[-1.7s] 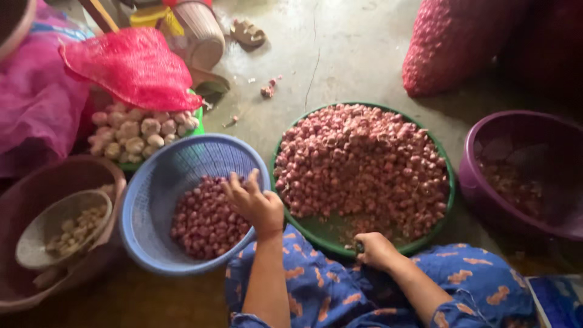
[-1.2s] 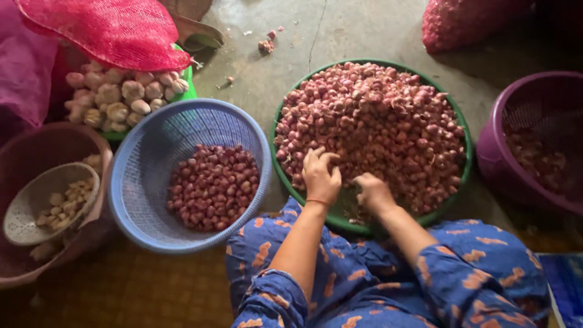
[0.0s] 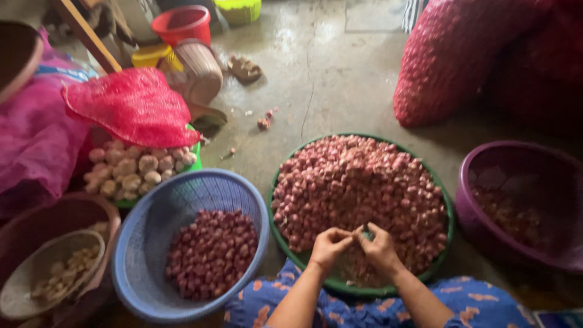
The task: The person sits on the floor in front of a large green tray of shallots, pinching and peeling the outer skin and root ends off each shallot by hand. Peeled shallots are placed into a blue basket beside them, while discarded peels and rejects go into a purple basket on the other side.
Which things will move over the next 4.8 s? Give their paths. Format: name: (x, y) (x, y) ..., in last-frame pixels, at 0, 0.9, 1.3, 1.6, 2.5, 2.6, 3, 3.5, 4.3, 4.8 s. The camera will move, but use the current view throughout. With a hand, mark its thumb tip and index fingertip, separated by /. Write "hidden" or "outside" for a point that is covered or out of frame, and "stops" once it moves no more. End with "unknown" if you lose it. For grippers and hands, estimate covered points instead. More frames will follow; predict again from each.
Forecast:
small knife with teal handle: (367, 233) (371, 239) (373, 242) (384, 236) (359, 236) (364, 236) (368, 230) hidden hidden (362, 236)
left hand: (356, 233)/(356, 231) (357, 235)/(356, 234) (361, 242)/(355, 230) (346, 226)/(344, 228) (352, 228)/(354, 225) (352, 229)/(354, 225) (356, 229)/(354, 221) (349, 225)/(353, 221) (357, 234)/(358, 232) (346, 223)/(353, 220)
right hand: (353, 228)/(351, 230) (356, 237)/(353, 236) (362, 241)/(362, 244) (367, 232)/(374, 226) (342, 235)/(344, 233) (348, 236)/(345, 233) (356, 228)/(352, 228) (356, 235)/(348, 224) (355, 235)/(350, 236) (365, 235)/(360, 224)

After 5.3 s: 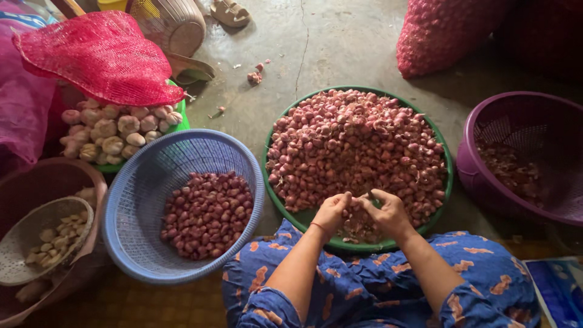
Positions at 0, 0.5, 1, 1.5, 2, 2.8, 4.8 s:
left hand: (352, 186)/(361, 197) (352, 188)/(359, 194) (344, 182)/(359, 200) (358, 195)/(357, 194) (364, 201)/(358, 189) (358, 197)/(350, 190) (282, 174)/(272, 163)
right hand: (361, 200)/(358, 200) (361, 198)/(351, 190) (362, 197)/(351, 190) (363, 196)/(353, 189) (364, 188)/(365, 185) (362, 196)/(354, 187) (368, 199)/(363, 185)

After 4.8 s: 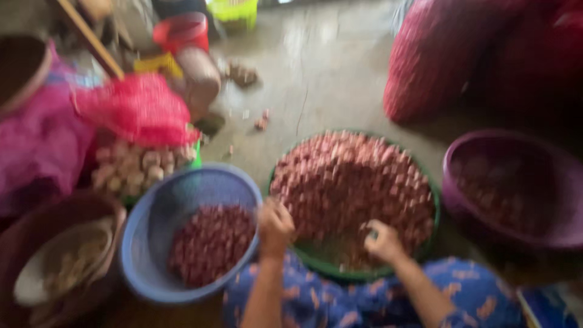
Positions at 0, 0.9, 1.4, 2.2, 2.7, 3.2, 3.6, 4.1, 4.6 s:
left hand: (283, 206)/(273, 195) (298, 225)/(299, 225) (352, 226)/(349, 227) (346, 222)/(350, 218) (348, 226)/(353, 223) (353, 234)/(355, 232) (364, 244)/(353, 224) stops
right hand: (363, 230)/(358, 217) (351, 235)/(348, 225) (351, 233)/(350, 231) (351, 231)/(342, 219) (351, 230)/(344, 226) (349, 233)/(348, 236) (353, 230)/(352, 232) stops

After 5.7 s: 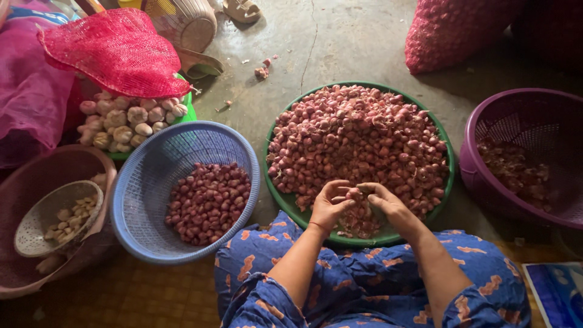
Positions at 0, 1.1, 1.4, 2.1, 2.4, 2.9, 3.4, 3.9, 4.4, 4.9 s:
left hand: (357, 200)/(351, 181) (356, 198)/(358, 188) (359, 193)/(355, 186) (358, 194)/(353, 182) (358, 193)/(356, 179) (362, 196)/(360, 183) (364, 200)/(365, 187) (363, 202)/(368, 187) (365, 198)/(369, 187) (367, 201)/(364, 191)
right hand: (371, 195)/(358, 186) (356, 195)/(354, 189) (357, 194)/(354, 190) (359, 192)/(358, 190) (356, 196)/(354, 191) (360, 188)/(361, 190) (360, 195)/(359, 183) (360, 200)/(362, 177) (362, 195)/(359, 179) (361, 191)/(358, 177)

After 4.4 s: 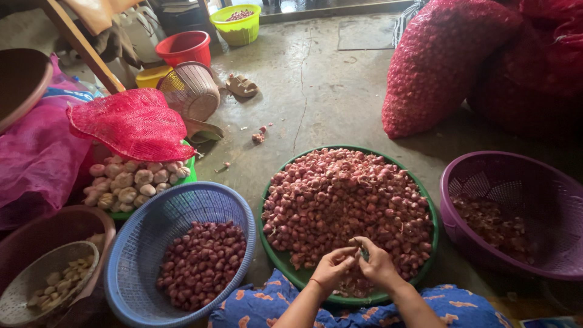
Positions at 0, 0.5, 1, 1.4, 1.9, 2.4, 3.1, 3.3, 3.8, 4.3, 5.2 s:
small knife with teal handle: (364, 252) (366, 252) (364, 257) (362, 260) (361, 249) (362, 252) (364, 257) (362, 257) (393, 268) outside (362, 265)
small red shallot: hidden hidden hidden hidden (344, 249) (344, 246) (350, 249) (351, 251) (375, 259) hidden hidden
left hand: (357, 255)/(361, 243) (359, 257)/(356, 247) (292, 230)/(288, 222) (321, 255)/(322, 254) (348, 241)/(343, 241) (342, 239)/(340, 240) (353, 245)/(352, 244) (353, 243)/(353, 243) (374, 252)/(382, 265) (395, 240)/(394, 246) (303, 249)/(305, 253)
right hand: (355, 251)/(351, 235) (354, 247)/(349, 233) (348, 256)/(348, 230) (342, 258)/(342, 240) (343, 245)/(341, 239) (350, 248)/(342, 238) (351, 254)/(352, 248) (351, 254)/(351, 244) (384, 265)/(385, 262) outside (346, 264)/(345, 253)

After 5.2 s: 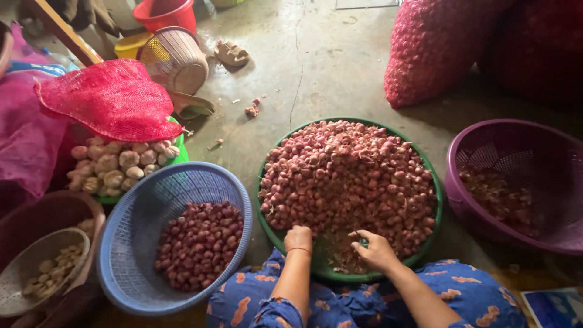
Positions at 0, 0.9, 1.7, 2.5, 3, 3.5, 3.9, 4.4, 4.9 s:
left hand: (303, 225)/(304, 229) (355, 227)/(351, 224) (349, 221)/(347, 218) (318, 234)/(316, 231) (356, 228)/(355, 225) (361, 224)/(358, 224) (356, 222)/(352, 219) (355, 222)/(350, 222) (353, 221)/(355, 219)
right hand: (346, 240)/(345, 229) (352, 227)/(348, 218) (356, 221)/(347, 218) (353, 232)/(353, 225) (352, 232)/(352, 224) (352, 233)/(351, 222) (355, 226)/(349, 217) (351, 225)/(344, 221) (359, 215)/(353, 215)

